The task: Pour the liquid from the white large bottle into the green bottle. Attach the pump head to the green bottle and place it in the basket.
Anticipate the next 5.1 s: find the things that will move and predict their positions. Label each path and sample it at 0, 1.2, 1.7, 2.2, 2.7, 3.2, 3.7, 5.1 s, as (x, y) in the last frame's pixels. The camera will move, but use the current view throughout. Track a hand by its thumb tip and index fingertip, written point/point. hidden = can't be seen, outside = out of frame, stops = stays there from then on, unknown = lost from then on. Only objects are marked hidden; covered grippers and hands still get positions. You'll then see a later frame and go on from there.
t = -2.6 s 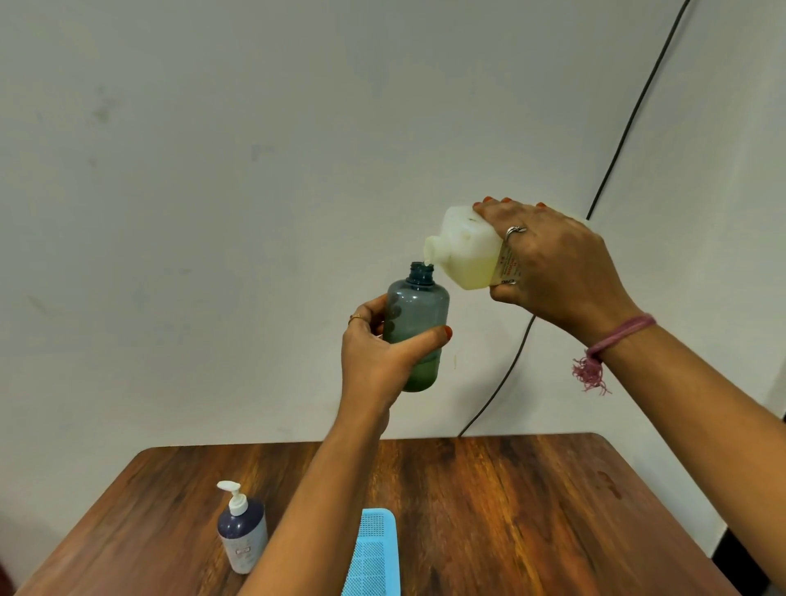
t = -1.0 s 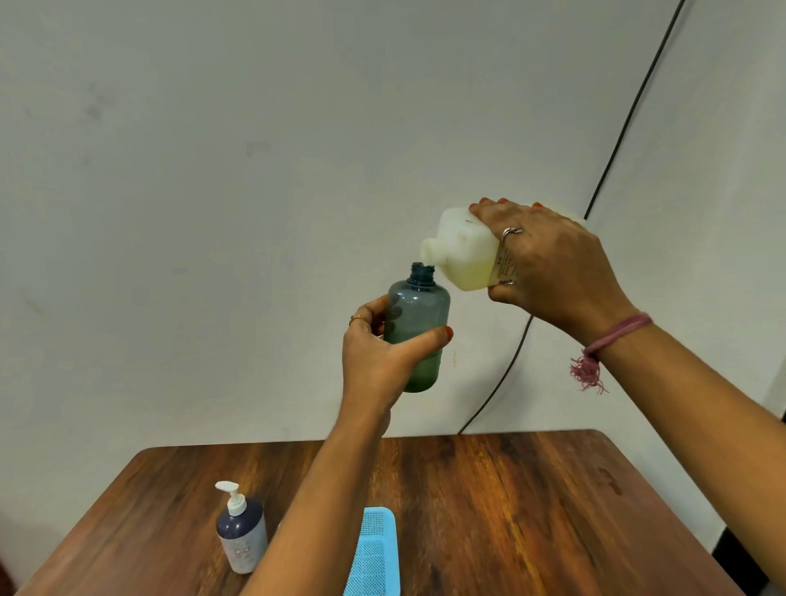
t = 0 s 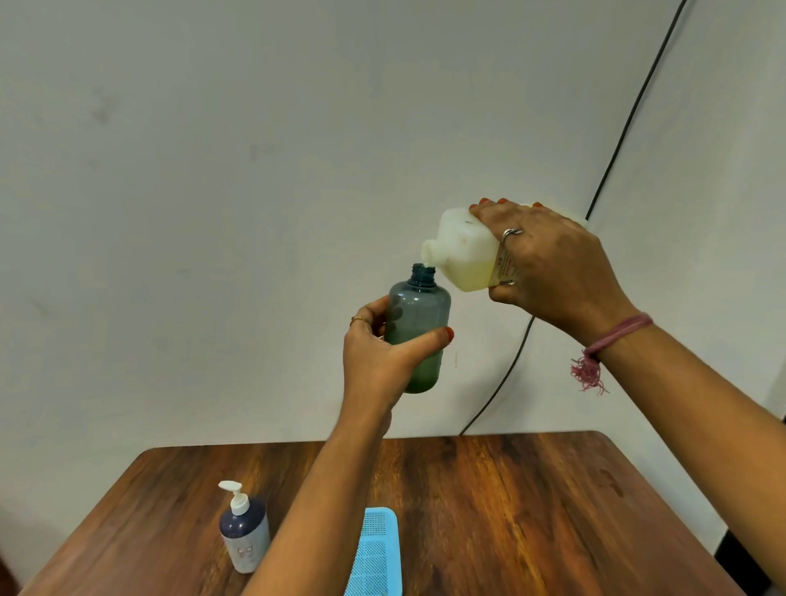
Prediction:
large white square bottle: (485, 248) (453, 286) (396, 376) outside outside outside stops
translucent green bottle: (419, 327) (381, 341) (301, 419) outside outside outside outside (317, 448)
dark pump head with yellow tube: hidden hidden outside outside outside outside outside (388, 262)
left hand: (451, 333)/(398, 293) (409, 346)/(361, 310) (322, 429)/(290, 382) outside/(242, 577) outside outside outside (334, 462)/(307, 416)
right hand: (493, 288)/(485, 206) (445, 324)/(452, 244) (368, 403)/(401, 339) outside/(399, 573) outside outside outside (376, 262)/(377, 248)

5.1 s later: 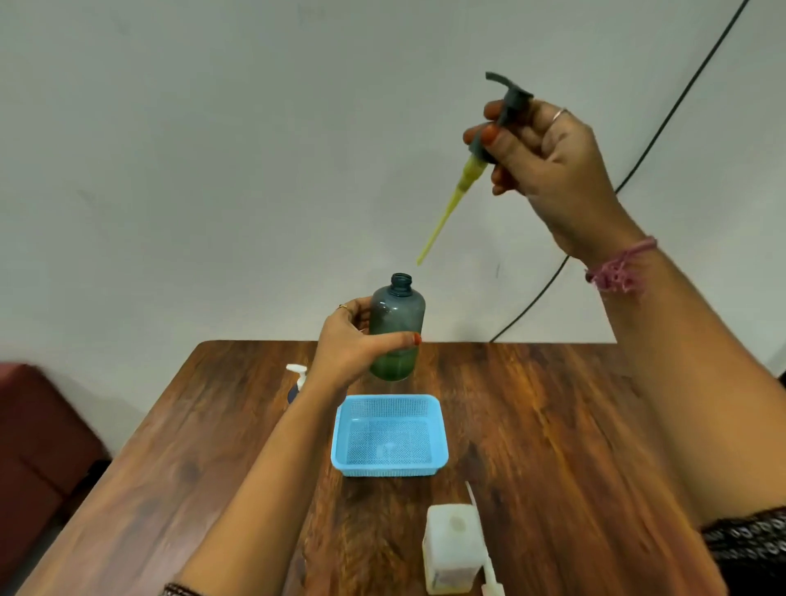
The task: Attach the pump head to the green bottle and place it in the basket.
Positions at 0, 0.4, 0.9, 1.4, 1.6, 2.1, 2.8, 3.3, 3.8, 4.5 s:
translucent green bottle: (397, 328) (432, 300) (462, 270) (471, 272) (476, 277) (476, 279) (468, 281) (461, 284) (463, 289) (467, 300)
dark pump head with yellow tube: (488, 139) (479, 148) (476, 187) (482, 208) (489, 215) (489, 218) (476, 222) (470, 224) (474, 231) (476, 242)
left hand: (417, 339)/(382, 302) (457, 307)/(418, 274) (492, 270)/(439, 237) (505, 267)/(448, 237) (509, 276)/(454, 243) (508, 279)/(453, 249) (500, 282)/(446, 253) (494, 283)/(438, 254) (495, 289)/(438, 261) (499, 300)/(444, 271)
right hand: (490, 132)/(490, 116) (479, 140)/(479, 126) (485, 186)/(469, 167) (483, 209)/(478, 197) (499, 223)/(483, 203) (486, 242)/(477, 214) (472, 238)/(466, 214) (464, 245)/(455, 216) (467, 246)/(456, 228) (473, 257)/(462, 239)

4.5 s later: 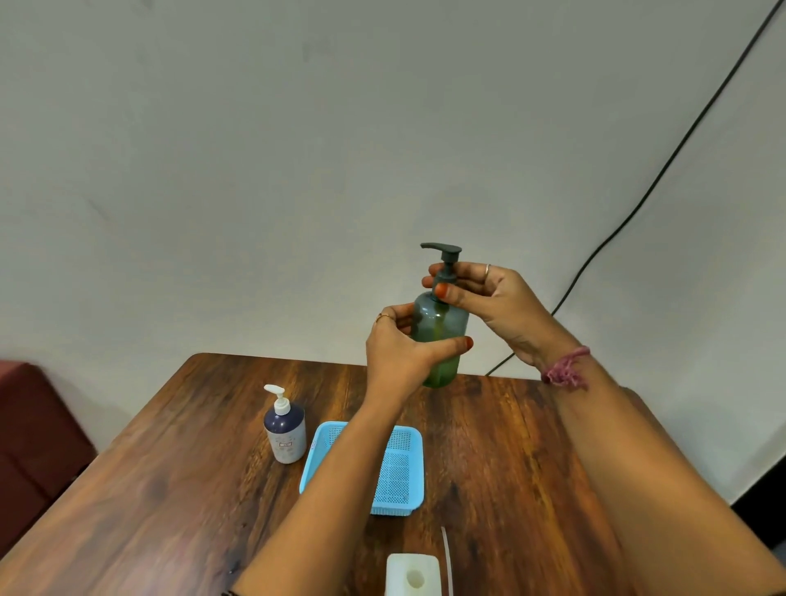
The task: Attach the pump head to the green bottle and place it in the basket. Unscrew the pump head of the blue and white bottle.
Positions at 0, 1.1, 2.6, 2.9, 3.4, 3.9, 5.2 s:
translucent green bottle: (440, 334) (378, 378) (327, 456) stops
dark pump head with yellow tube: (446, 275) (385, 344) (337, 434) (329, 423) stops
blue and white bottle: (286, 433) (286, 433) (286, 433) (285, 430) (289, 417) (332, 350) (453, 311)
white pump head with straight tube: (281, 404) (281, 404) (281, 404) (280, 405) (285, 388) (336, 301) (470, 245)
left hand: (469, 337)/(417, 303) (397, 401)/(361, 359) (269, 466)/(255, 440) (287, 445)/(258, 418) (298, 425)/(272, 400) (345, 357)/(307, 330) (488, 321)/(434, 282)
right hand: (441, 291)/(433, 271) (356, 389)/(388, 352) (333, 472)/(358, 432) (354, 411)/(352, 393) (351, 382)/(350, 373) (307, 306)/(336, 297) (475, 255)/(480, 220)

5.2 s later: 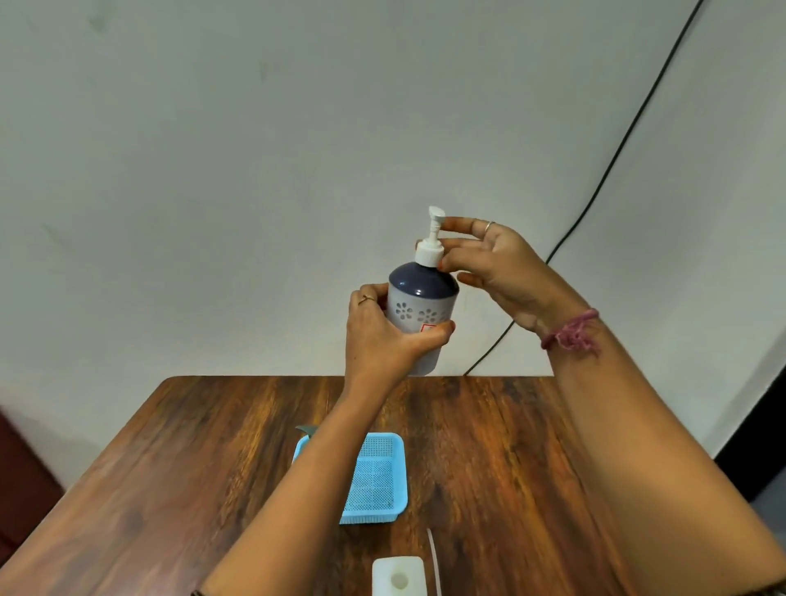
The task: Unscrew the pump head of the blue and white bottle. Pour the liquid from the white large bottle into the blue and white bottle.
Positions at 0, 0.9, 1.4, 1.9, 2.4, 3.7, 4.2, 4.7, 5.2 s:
large white square bottle: (399, 579) (399, 579) (399, 579) (399, 579) (399, 579) (399, 579) (399, 579) (399, 579) outside
blue and white bottle: (419, 315) (418, 318) (409, 325) (383, 338) (363, 340) (261, 442) (267, 449) (271, 464) (281, 484)
white pump head with straight tube: (429, 251) (432, 253) (453, 227) (488, 210) (473, 222) outside outside outside outside
left hand: (450, 322)/(397, 288) (448, 329)/(394, 292) (438, 339)/(387, 302) (409, 355)/(359, 316) (388, 357)/(340, 321) (283, 462)/(251, 422) (288, 472)/(257, 428) (292, 491)/(263, 444) (301, 514)/(275, 465)
right hand: (432, 260)/(436, 227) (415, 261)/(436, 223) (432, 234)/(460, 197) (467, 210)/(494, 186) (452, 222)/(480, 201) outside outside outside outside

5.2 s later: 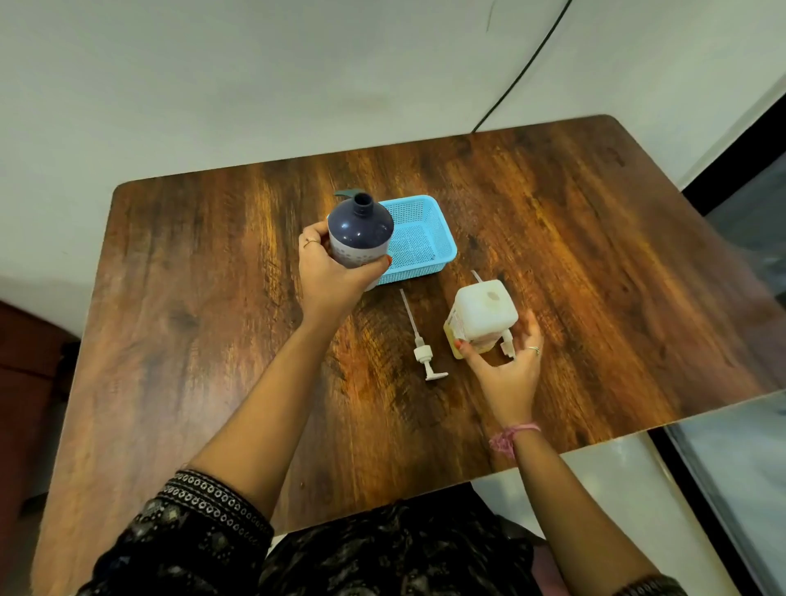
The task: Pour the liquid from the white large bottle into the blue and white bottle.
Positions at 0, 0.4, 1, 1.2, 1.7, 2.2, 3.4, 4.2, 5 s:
large white square bottle: (480, 318) (480, 318) (506, 233) (526, 142) outside outside outside outside outside
blue and white bottle: (360, 238) (362, 236) (382, 180) (403, 108) outside outside outside outside outside
left hand: (390, 261)/(339, 226) (392, 260)/(343, 223) (414, 199)/(355, 162) (437, 127)/(368, 84) outside outside outside outside outside
right hand: (474, 350)/(539, 346) (455, 329)/(502, 303) (482, 237)/(529, 216) (507, 137)/(554, 110) outside outside outside outside outside

